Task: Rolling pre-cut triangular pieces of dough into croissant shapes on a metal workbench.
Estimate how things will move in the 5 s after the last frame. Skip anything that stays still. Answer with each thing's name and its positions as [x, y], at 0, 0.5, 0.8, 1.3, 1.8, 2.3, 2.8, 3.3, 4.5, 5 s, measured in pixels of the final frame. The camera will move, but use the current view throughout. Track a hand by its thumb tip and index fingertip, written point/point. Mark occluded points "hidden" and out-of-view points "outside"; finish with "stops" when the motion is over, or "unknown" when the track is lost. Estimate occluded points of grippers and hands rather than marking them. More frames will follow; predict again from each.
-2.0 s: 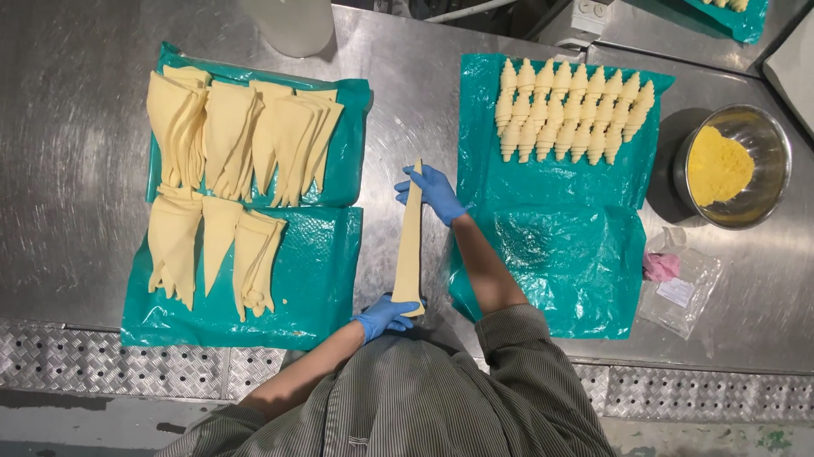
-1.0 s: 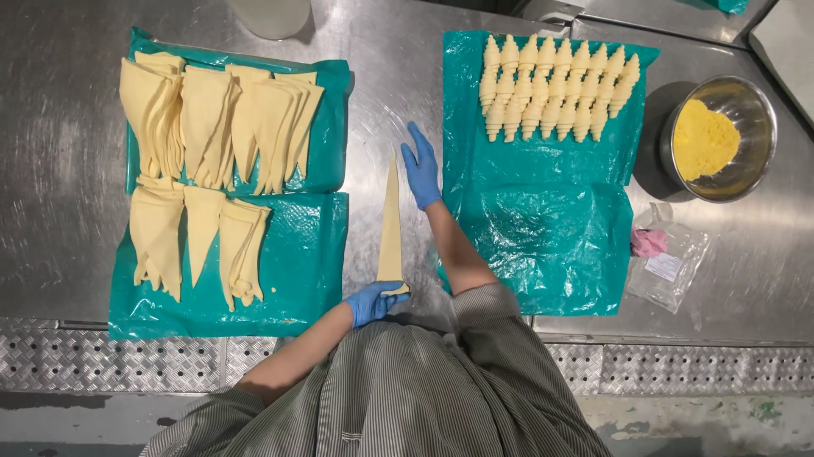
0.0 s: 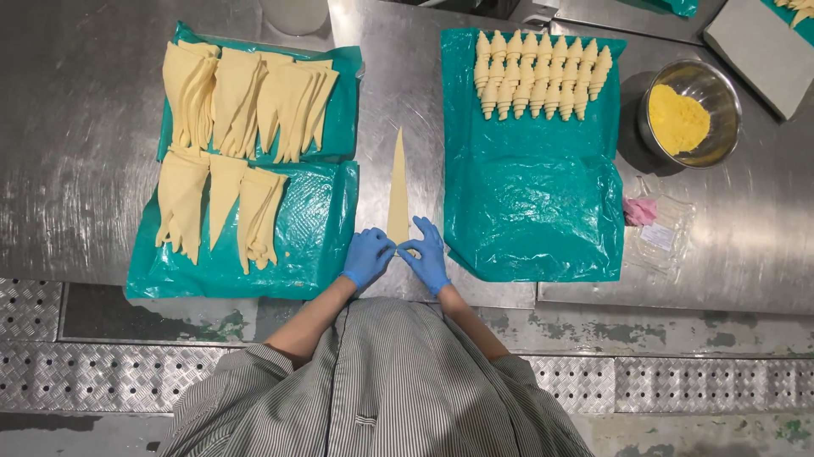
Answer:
triangular croissant dough piece: [398, 203] [391, 205] [392, 205] [392, 203] [397, 196] [396, 200] [395, 208] [399, 195] [419, 179] [436, 199]
left hand: [393, 251]/[393, 248] [380, 254]/[380, 250] [378, 249]/[378, 248] [381, 252]/[379, 250] [391, 271]/[395, 246] [395, 264]/[395, 236] [396, 274]/[400, 251] [403, 239]/[405, 219] [414, 175]/[423, 174] [431, 198]/[440, 184]
right hand: [399, 252]/[400, 246] [401, 252]/[406, 249] [401, 250]/[407, 247] [401, 246]/[405, 242] [399, 268]/[398, 240] [400, 262]/[397, 234] [408, 257]/[408, 230] [415, 245]/[420, 218] [431, 184]/[437, 159] [456, 213]/[460, 208]

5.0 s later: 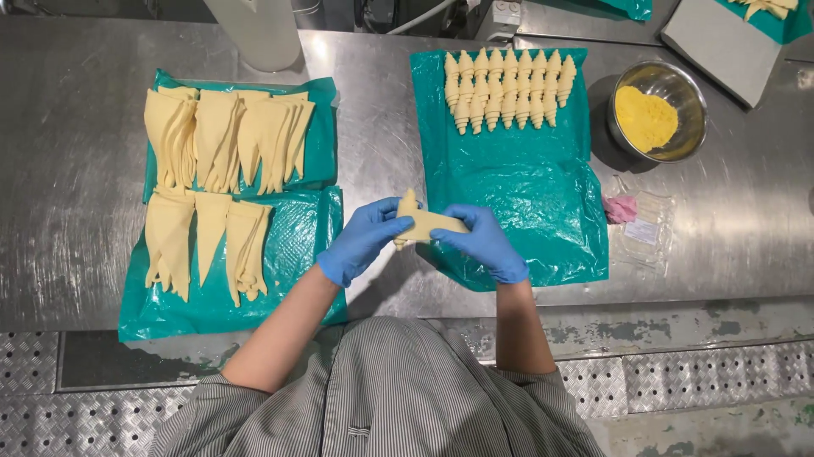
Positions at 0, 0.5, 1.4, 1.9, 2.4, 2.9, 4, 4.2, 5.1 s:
triangular croissant dough piece: [413, 222] [421, 224] [436, 224] [437, 225] [440, 221] [438, 217] [432, 215] [437, 211] [449, 214]
left hand: [408, 222]/[417, 207] [414, 225]/[421, 204] [433, 228]/[440, 209] [438, 232]/[442, 207] [434, 230]/[438, 205] [440, 229]/[440, 206] [439, 230]/[435, 200] [442, 226]/[439, 202] [429, 211]/[447, 203]
right hand: [434, 234]/[438, 228] [461, 229]/[466, 231] [451, 231]/[457, 232] [457, 230]/[462, 231] [460, 226]/[460, 222] [458, 225]/[458, 216] [459, 227]/[461, 215] [457, 224]/[457, 213] [471, 221]/[457, 184]

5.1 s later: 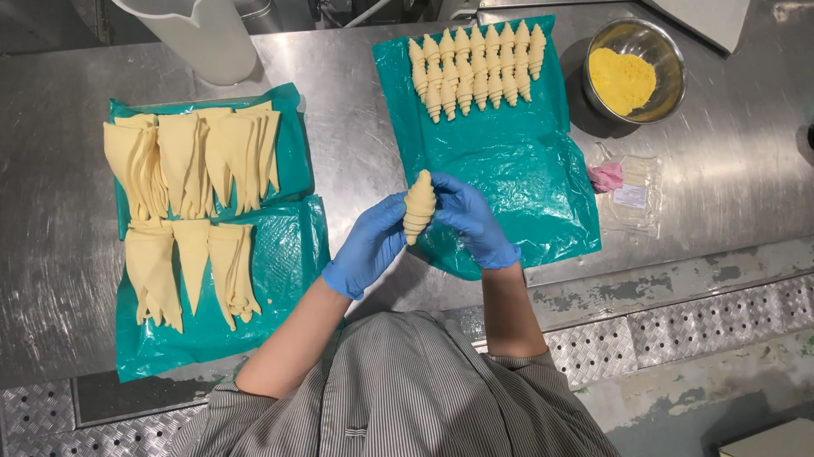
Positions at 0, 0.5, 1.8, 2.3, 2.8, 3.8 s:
triangular croissant dough piece: [418, 207] [437, 188] [535, 69] [529, 78] stops
left hand: [397, 206]/[416, 195] [397, 202]/[406, 192] [389, 224]/[381, 223] [387, 223]/[380, 223] [316, 212]/[315, 205] [222, 231]/[211, 231]
right hand: [439, 213]/[422, 175] [445, 202]/[434, 173] [527, 77]/[544, 67] [527, 109]/[535, 89] [361, 258]/[354, 234] [360, 260]/[354, 239]

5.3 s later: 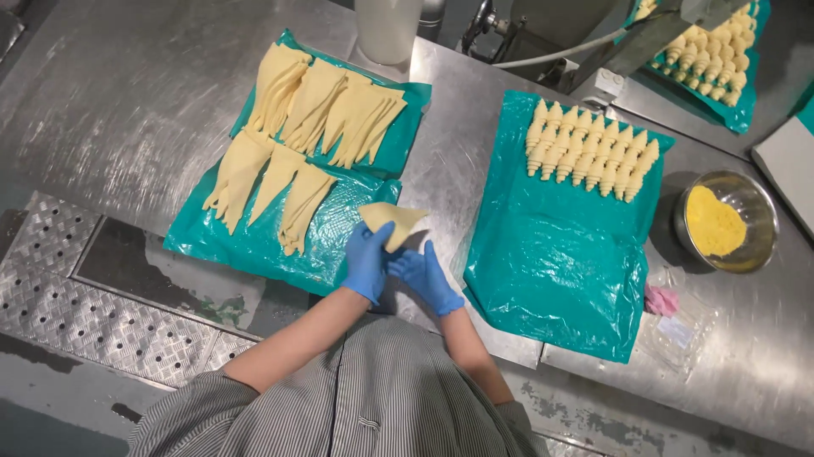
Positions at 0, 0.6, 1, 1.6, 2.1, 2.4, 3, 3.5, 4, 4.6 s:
triangular croissant dough piece: [392, 222] [445, 247] [439, 245] [441, 244] [433, 248] [428, 263] [427, 253] [434, 242] stops
left hand: [384, 226]/[380, 218] [440, 271]/[462, 262] [443, 259]/[450, 258] [438, 278]/[444, 287] [432, 291]/[434, 301] [425, 310]/[426, 318] [421, 295]/[394, 297] [411, 285]/[414, 275] [410, 288]/[416, 282] [421, 276]/[420, 274]
right hand: [416, 242]/[387, 246] [439, 251]/[429, 229] [434, 237]/[426, 223] [455, 181]/[445, 186] [452, 169]/[446, 174] [447, 175]/[444, 178] [455, 230]/[460, 218] [435, 290]/[438, 279] [425, 291]/[427, 280] [423, 283]/[429, 277]

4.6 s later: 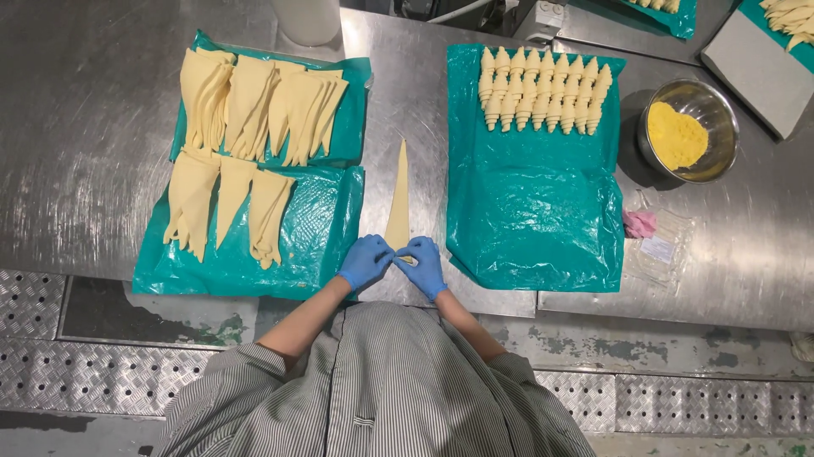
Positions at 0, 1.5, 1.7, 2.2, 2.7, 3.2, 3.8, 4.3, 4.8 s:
triangular croissant dough piece: [398, 213] [398, 214] [399, 212] [400, 205] [401, 196] [400, 194] [418, 188] [430, 194] [440, 198]
left hand: [391, 255]/[389, 254] [389, 259]/[391, 247] [385, 281]/[395, 260] [392, 260]/[397, 234] [398, 247]/[400, 226] [397, 238]/[405, 217] [415, 190]/[420, 184] [426, 193]/[432, 179] [441, 205]/[446, 187]
right hand: [394, 261]/[399, 254] [403, 257]/[404, 246] [399, 281]/[399, 255] [400, 264]/[401, 238] [405, 245]/[403, 224] [417, 229]/[418, 208] [427, 189]/[431, 169] [450, 193]/[456, 195] [452, 203]/[456, 196]

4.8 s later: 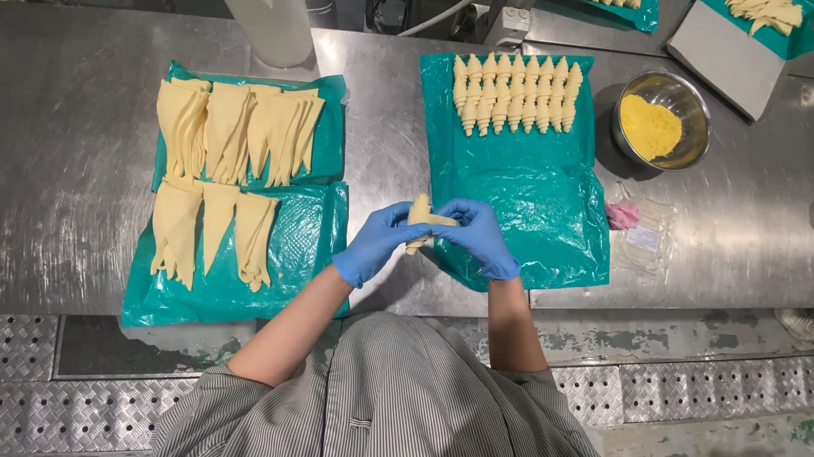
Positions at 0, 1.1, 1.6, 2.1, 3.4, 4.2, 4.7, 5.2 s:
triangular croissant dough piece: [421, 222] [418, 219] [421, 211] [430, 211] [459, 204] [596, 117] [586, 103] [581, 104]
left hand: [422, 230]/[426, 211] [417, 224]/[423, 211] [428, 220]/[432, 207] [428, 221]/[430, 202] [430, 196]/[451, 204] [435, 236]/[427, 242] [436, 237]/[426, 244] [422, 232]/[421, 233]
right hand: [433, 226]/[437, 219] [455, 221]/[460, 209] [453, 216]/[459, 205] [461, 214]/[466, 203] [458, 214]/[443, 189] [583, 125]/[597, 121] [581, 128]/[592, 115] [520, 152]/[538, 133]

